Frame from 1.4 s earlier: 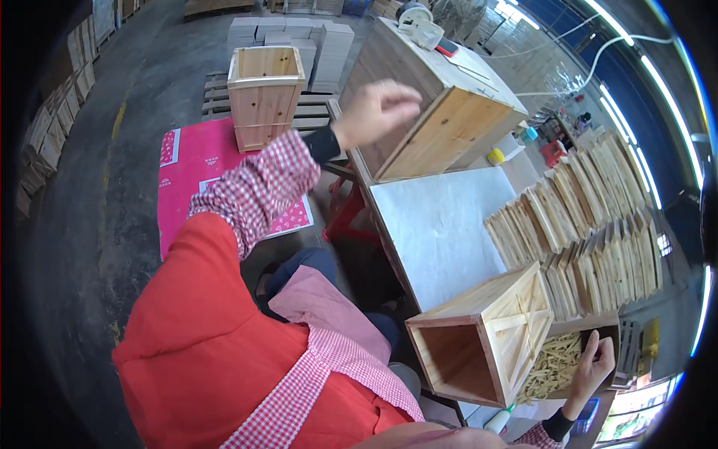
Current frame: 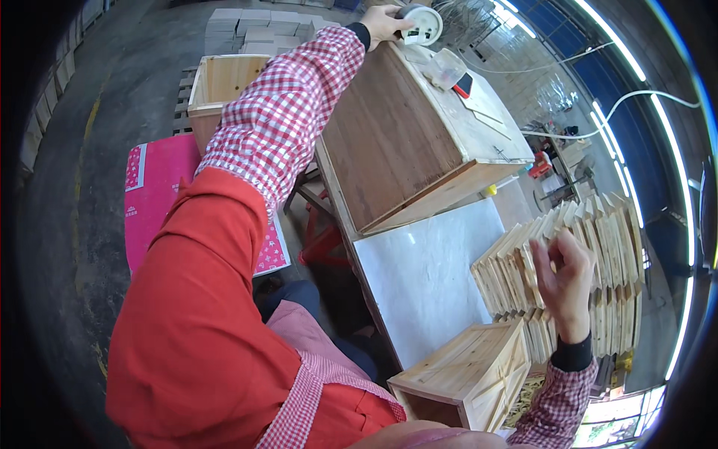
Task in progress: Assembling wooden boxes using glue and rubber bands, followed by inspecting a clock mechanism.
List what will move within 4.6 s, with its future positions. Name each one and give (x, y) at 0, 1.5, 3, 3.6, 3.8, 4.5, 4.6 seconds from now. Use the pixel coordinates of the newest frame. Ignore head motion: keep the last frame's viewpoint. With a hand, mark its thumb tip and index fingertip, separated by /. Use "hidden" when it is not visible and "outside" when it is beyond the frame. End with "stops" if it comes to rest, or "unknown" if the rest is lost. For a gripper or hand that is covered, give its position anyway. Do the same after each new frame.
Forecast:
round black alarm clock with white back: (418, 25) (322, 177) (335, 229) (312, 213) (290, 224) (290, 261) (286, 265)
thin flat wooden stick: hidden hidden (336, 303) (323, 286) (315, 296) (324, 316) (325, 316)
left hand: (415, 27)/(413, 16) (319, 179)/(322, 144) (330, 227)/(308, 184) (328, 226)/(302, 192) (313, 231)/(287, 202) (312, 256)/(283, 227) (309, 261)/(281, 228)
right hand: (537, 244)/(557, 261) (341, 191)/(386, 129) (360, 220)/(367, 208) (342, 220)/(345, 226) (332, 224)/(330, 231) (326, 243)/(323, 245) (316, 248)/(323, 241)

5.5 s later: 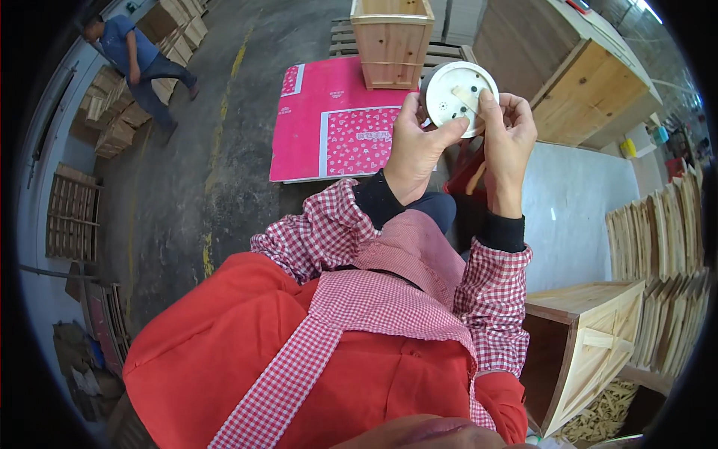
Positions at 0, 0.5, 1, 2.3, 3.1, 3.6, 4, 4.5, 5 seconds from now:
round black alarm clock with white back: (460, 99) (441, 103) (380, 114) (332, 163) (347, 175) (333, 179) (336, 180) (308, 201) (315, 200)
thin flat wooden stick: (476, 178) (466, 188) hidden hidden (384, 211) (365, 209) (384, 208) (369, 211) (353, 214)
left hand: (465, 122)/(445, 96) (437, 122)/(413, 92) (386, 145)/(359, 115) (317, 162)/(317, 154) (340, 177)/(333, 160) (320, 177)/(326, 159) (326, 183)/(324, 169) (307, 197)/(315, 190) (300, 193)/(317, 194)
right hand: (488, 93)/(488, 101) (462, 110)/(453, 108) (395, 117)/(393, 113) (328, 155)/(342, 140) (342, 167)/(350, 155) (332, 173)/(337, 166) (343, 173)/(348, 158) (329, 216)/(303, 195) (324, 202)/(311, 189)

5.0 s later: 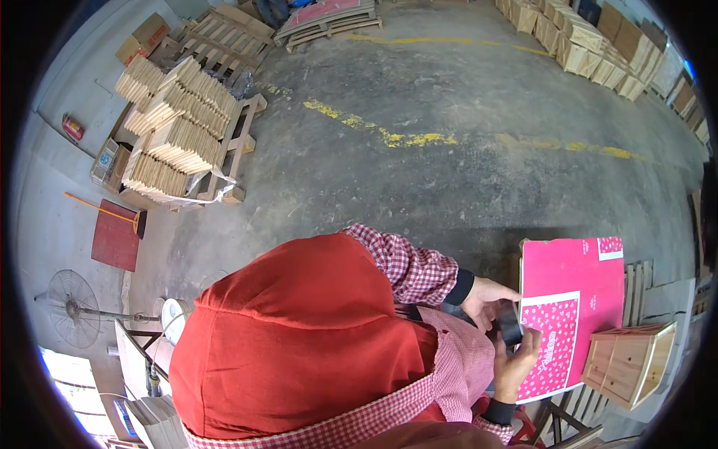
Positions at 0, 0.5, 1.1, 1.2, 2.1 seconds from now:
round black alarm clock with white back: (509, 323) (538, 328) (543, 335) (543, 348) outside
thin flat wooden stick: (493, 373) (494, 362) (497, 369) (497, 382) outside
left hand: (518, 306)/(512, 317) (533, 316)/(552, 312) (552, 315)/(554, 323) (556, 328)/(555, 336) outside
right hand: (507, 338)/(522, 326) (545, 341)/(539, 338) (545, 357)/(528, 357) (544, 372)/(524, 372) outside

